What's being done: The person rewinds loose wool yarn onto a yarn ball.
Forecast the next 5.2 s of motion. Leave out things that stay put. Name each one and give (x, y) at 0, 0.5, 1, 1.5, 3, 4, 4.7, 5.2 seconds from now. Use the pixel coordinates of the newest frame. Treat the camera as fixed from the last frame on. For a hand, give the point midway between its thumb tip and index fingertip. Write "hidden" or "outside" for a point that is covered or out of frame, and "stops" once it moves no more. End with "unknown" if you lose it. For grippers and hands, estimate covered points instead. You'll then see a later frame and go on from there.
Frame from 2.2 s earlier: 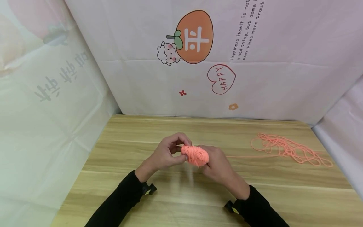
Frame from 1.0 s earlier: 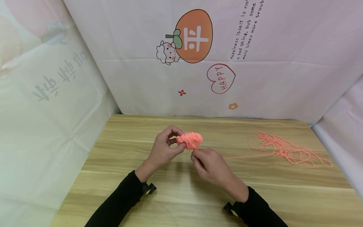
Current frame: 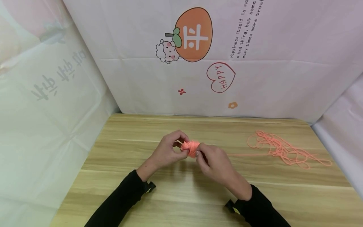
coral yarn ball: (192, 149) (192, 154) (195, 164) (195, 165) (189, 145) (190, 143) (191, 152) (193, 157)
left hand: (192, 147) (193, 152) (194, 160) (193, 161) (187, 143) (188, 142) (193, 149) (194, 154)

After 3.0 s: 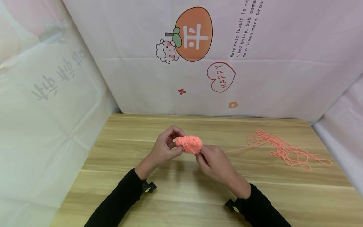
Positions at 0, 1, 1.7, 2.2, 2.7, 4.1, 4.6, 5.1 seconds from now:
coral yarn ball: (189, 144) (190, 142) (191, 152) (193, 157) (194, 160) (190, 145) (189, 142) (193, 143)
left hand: (187, 143) (189, 142) (193, 149) (195, 154) (195, 157) (189, 143) (187, 140) (190, 144)
right hand: (203, 155) (201, 155) (202, 152) (203, 151) (204, 150) (201, 152) (198, 154) (198, 148)

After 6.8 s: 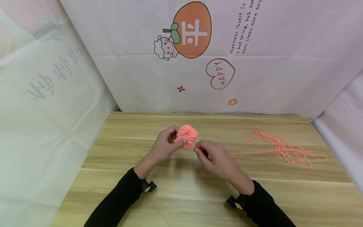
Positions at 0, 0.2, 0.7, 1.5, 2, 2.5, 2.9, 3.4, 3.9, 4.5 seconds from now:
coral yarn ball: (187, 136) (186, 137) (188, 142) (193, 156) (196, 159) (196, 154) (194, 147) (190, 140) (188, 140) (189, 146)
left hand: (188, 139) (189, 139) (191, 146) (197, 158) (199, 160) (198, 155) (196, 149) (192, 142) (190, 141) (193, 148)
right hand: (198, 152) (198, 154) (198, 155) (202, 151) (205, 147) (204, 146) (203, 148) (200, 151) stops

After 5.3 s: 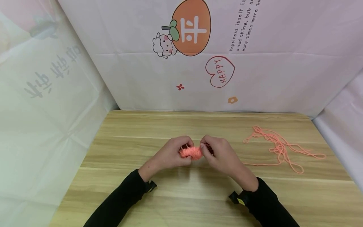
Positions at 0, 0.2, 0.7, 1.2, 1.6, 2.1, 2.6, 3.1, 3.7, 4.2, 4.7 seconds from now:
coral yarn ball: (191, 153) (192, 154) (194, 157) (195, 155) (192, 144) (189, 138) (189, 139) (190, 145) (191, 150) (193, 152) (194, 155)
left hand: (194, 155) (195, 156) (196, 158) (197, 156) (194, 146) (191, 139) (191, 142) (194, 148) (194, 152) (195, 154) (197, 156)

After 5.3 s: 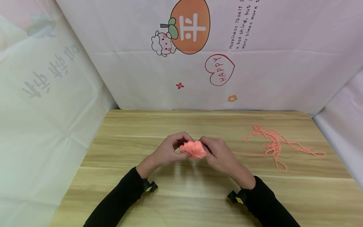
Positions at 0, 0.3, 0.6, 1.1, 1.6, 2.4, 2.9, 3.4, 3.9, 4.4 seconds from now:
coral yarn ball: (193, 149) (192, 143) (190, 139) (188, 137) (189, 141) (191, 146) (193, 150) (194, 153) (193, 148) (192, 143)
loose coral yarn: (276, 145) (273, 145) (271, 145) (270, 144) (267, 144) (263, 143) (263, 143) (262, 143) (260, 143) (257, 144)
left hand: (195, 150) (193, 145) (191, 141) (190, 140) (191, 144) (193, 148) (194, 152) (196, 154) (195, 150) (193, 144)

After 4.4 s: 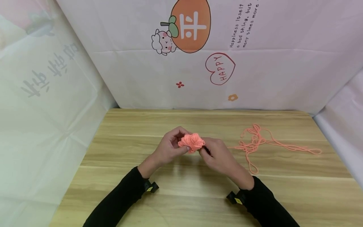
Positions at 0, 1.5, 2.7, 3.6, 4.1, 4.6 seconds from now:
left hand: (193, 143) (191, 144) (195, 151) (194, 145) (192, 141) (193, 142)

